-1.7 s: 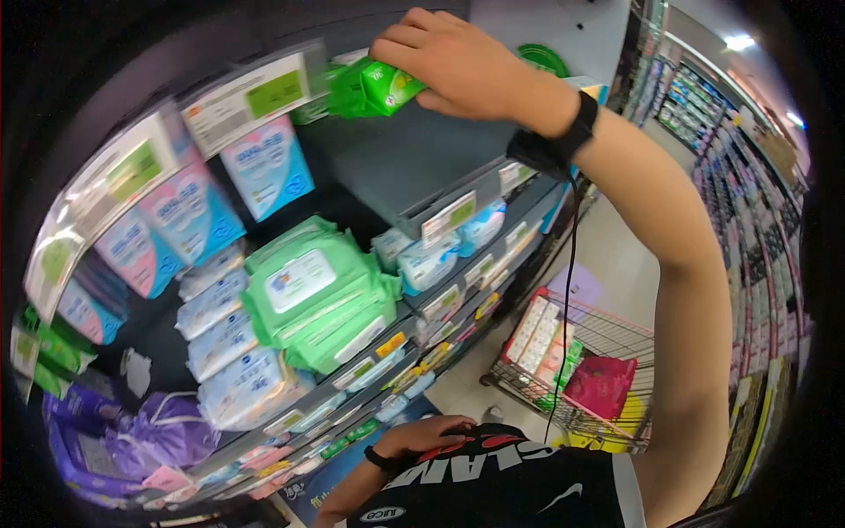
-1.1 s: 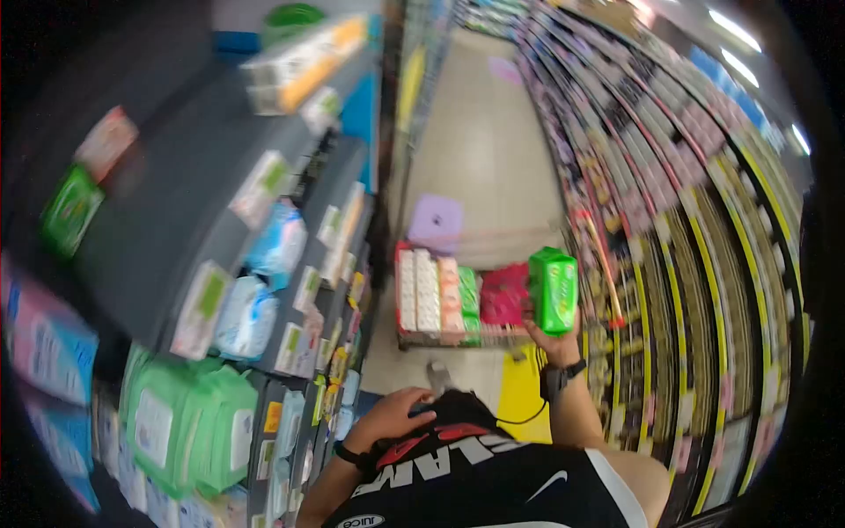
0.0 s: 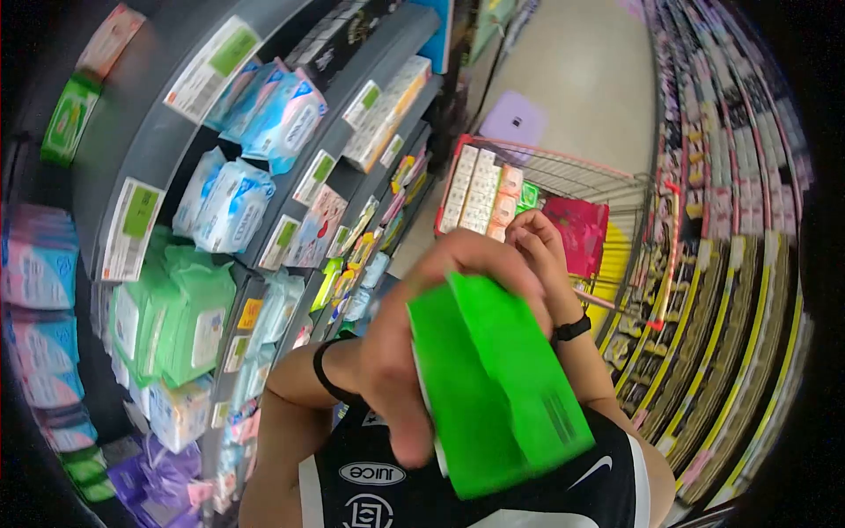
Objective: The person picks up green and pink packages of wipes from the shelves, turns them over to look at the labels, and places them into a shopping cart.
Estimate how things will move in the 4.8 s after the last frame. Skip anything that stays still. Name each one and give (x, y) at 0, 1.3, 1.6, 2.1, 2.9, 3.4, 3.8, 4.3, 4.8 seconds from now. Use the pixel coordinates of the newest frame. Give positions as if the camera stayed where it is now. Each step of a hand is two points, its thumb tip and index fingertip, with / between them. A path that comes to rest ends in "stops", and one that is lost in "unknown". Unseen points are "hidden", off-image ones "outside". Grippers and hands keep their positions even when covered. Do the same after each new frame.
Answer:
green wipes pack: (496, 383) (516, 219) (522, 227) (545, 226) (519, 224) (525, 219) stops
left hand: (370, 460)/(525, 273) (496, 198)/(497, 191) (527, 226)/(510, 180) (536, 242)/(533, 226) (549, 254)/(530, 246) (545, 263)/(536, 247) (497, 285)/(497, 257) (430, 316)/(429, 286) (382, 344)/(381, 315)
right hand: (515, 230)/(513, 229) (554, 190)/(540, 200) (541, 235)/(541, 210) (551, 217)/(543, 220) (523, 221)/(528, 224) (534, 232)/(529, 226) (527, 230)/(520, 229) (551, 83)/(542, 78) outside

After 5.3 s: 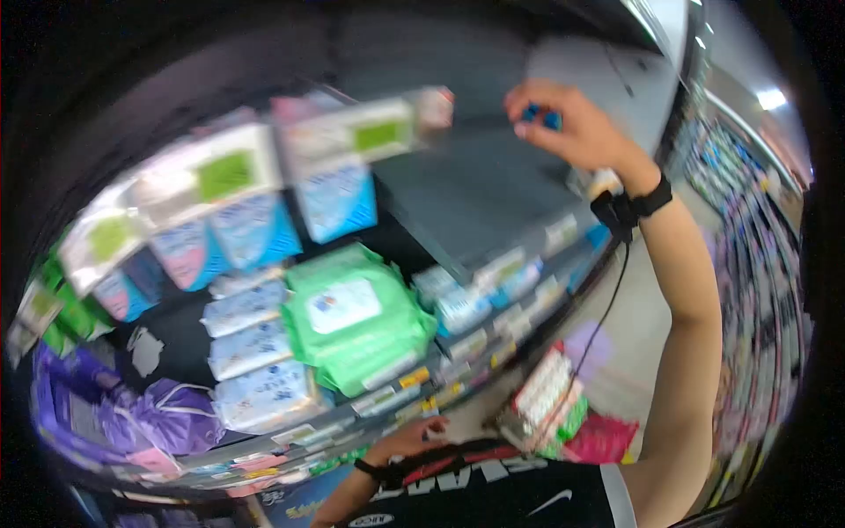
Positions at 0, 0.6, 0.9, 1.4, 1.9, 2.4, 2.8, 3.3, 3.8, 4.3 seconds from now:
green wipes pack: (384, 120) (384, 120) (379, 102) (464, 129) (657, 369) (650, 412) (605, 407) (612, 416) (570, 454) (553, 444)
left hand: (446, 443)/(447, 424) (408, 449)/(407, 433) (425, 445)/(422, 429) (446, 456)/(447, 440) (479, 455)/(485, 445) (562, 445)/(573, 427) (595, 404)/(595, 404) (601, 410)/(598, 409) (582, 429)/(579, 430) (577, 430)/(575, 432)
right hand: (524, 126)/(520, 113) (395, 131)/(383, 102) (411, 135)/(394, 105) (502, 140)/(481, 102) (678, 366)/(655, 352) (661, 413)/(656, 397) (622, 415)/(617, 411) (618, 409)/(611, 408) (573, 445)/(572, 457) (554, 443)/(557, 447)

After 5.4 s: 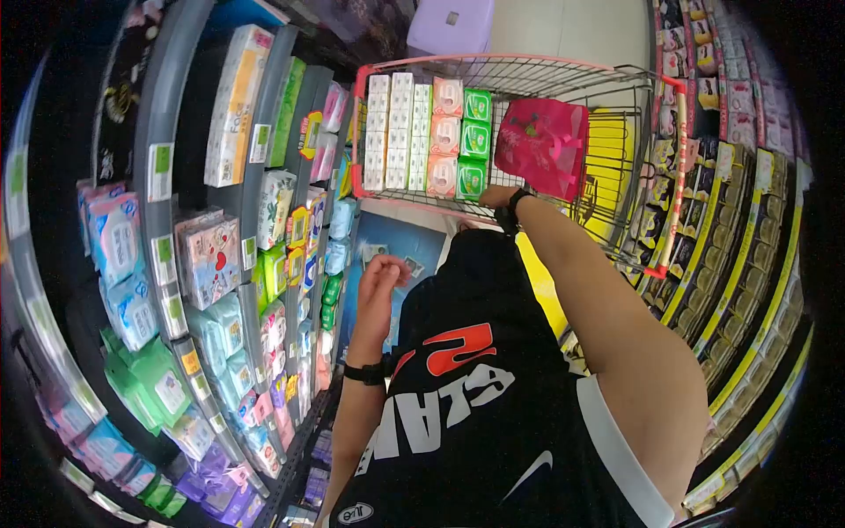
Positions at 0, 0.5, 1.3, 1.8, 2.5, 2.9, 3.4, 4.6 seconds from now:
pink and blue wipes packet: (72, 413) (72, 413) (72, 413) (72, 413) (72, 413) (72, 413) (72, 413) (94, 468)
left hand: (395, 268)/(402, 266) (365, 388)/(368, 382) (370, 447)/(372, 445) (347, 442)/(347, 440) (307, 401)/(302, 395) (300, 405)/(294, 396) (286, 419)/(281, 413) (283, 432)/(279, 427)
right hand: (481, 206)/(482, 205) (455, 214)/(466, 197) (386, 370)/(388, 359) (374, 329)/(381, 317) (274, 398)/(275, 392) (213, 436)/(209, 430) (99, 435)/(89, 402) (114, 487)/(109, 478)

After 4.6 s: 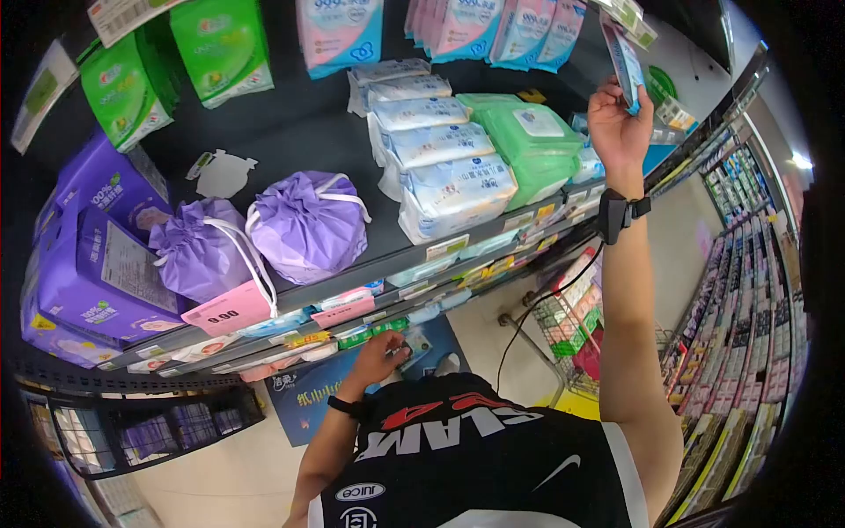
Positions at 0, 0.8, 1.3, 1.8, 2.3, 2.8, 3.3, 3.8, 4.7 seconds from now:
pink and blue wipes packet: (625, 66) (404, 353) (432, 341) (546, 359) (608, 398) (600, 401) (606, 385) (612, 362) (623, 329)
left hand: (408, 351)/(401, 343) (451, 379)/(454, 344) (450, 355)/(436, 337) (550, 382)/(545, 360) (606, 409)/(603, 387) (605, 406)/(604, 387) (605, 396)/(600, 377) (618, 359)/(616, 348) (621, 332)/(614, 324)
right hand: (641, 91)/(624, 78) (434, 377)/(418, 357) (458, 371)/(451, 354) (560, 380)/(552, 363) (611, 414)/(592, 393) (600, 400)/(595, 384) (609, 389)/(605, 375) (612, 358)/(606, 347) (631, 317)/(619, 317)

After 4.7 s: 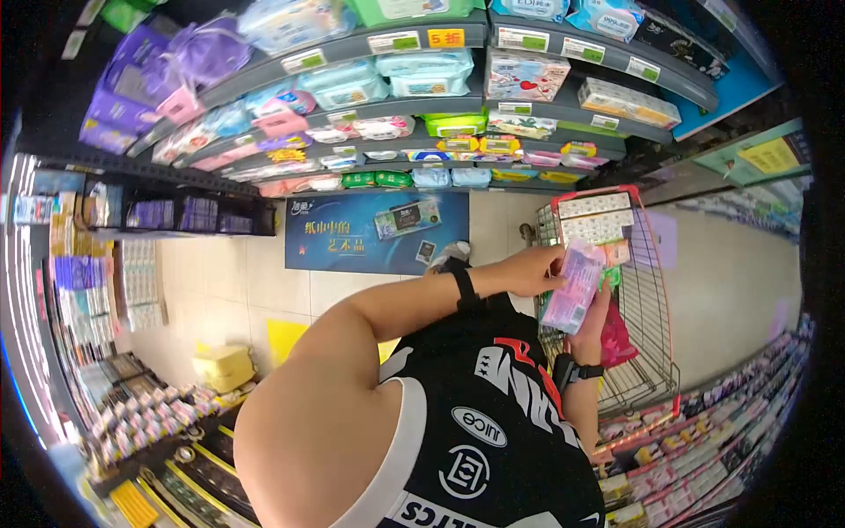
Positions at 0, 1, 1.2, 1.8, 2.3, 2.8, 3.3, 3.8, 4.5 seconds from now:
pink and blue wipes packet: (574, 286) (592, 324) (600, 315) (592, 256) (585, 259) (608, 242) stops
left hand: (562, 283)/(558, 264) (600, 336)/(614, 318) (608, 318)/(615, 298) (604, 255)/(606, 250) (590, 249)/(594, 244) (610, 235)/(615, 227) (565, 222)/(574, 213) (549, 274)/(555, 261) (355, 224)/(366, 212)
right hand: (598, 278)/(579, 265) (605, 328)/(610, 319) (611, 326)/(616, 318) (581, 334)/(577, 333) (571, 334)/(566, 335) (575, 334)/(569, 337) (579, 341)/(575, 340) (577, 316)/(572, 317) (440, 118)/(440, 113)

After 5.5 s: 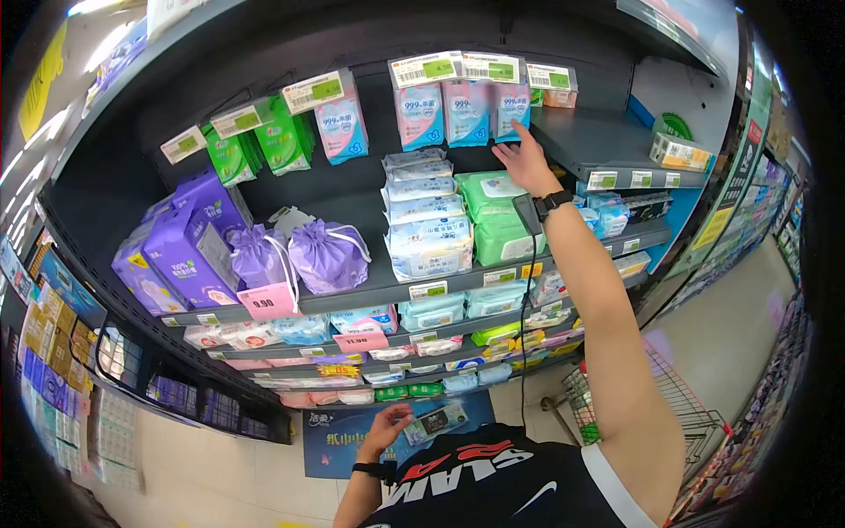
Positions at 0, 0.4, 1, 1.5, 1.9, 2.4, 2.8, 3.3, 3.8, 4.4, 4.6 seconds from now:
pink and blue wipes packet: (511, 111) (520, 117) (541, 204) (500, 392) (552, 365) (629, 372) (660, 376) (661, 377) (638, 383) (613, 382) (615, 383)
left hand: (410, 418)/(410, 408) (436, 411)/(434, 402) (465, 411)/(464, 403) (492, 407)/(488, 400) (551, 381)/(538, 354) (620, 382)/(615, 360) (646, 389)/(647, 378) (651, 385)/(646, 387) (636, 384)/(632, 389) (615, 395)/(600, 390) (622, 399)/(609, 395)
right hand: (515, 125)/(515, 130) (533, 132)/(525, 136) (568, 228)/(560, 212) (511, 403)/(502, 395) (558, 401)/(555, 390) (638, 389)/(648, 368) (661, 391)/(659, 371) (653, 380)/(655, 375) (625, 398)/(622, 401) (598, 397)/(601, 394) (604, 403)/(600, 402)

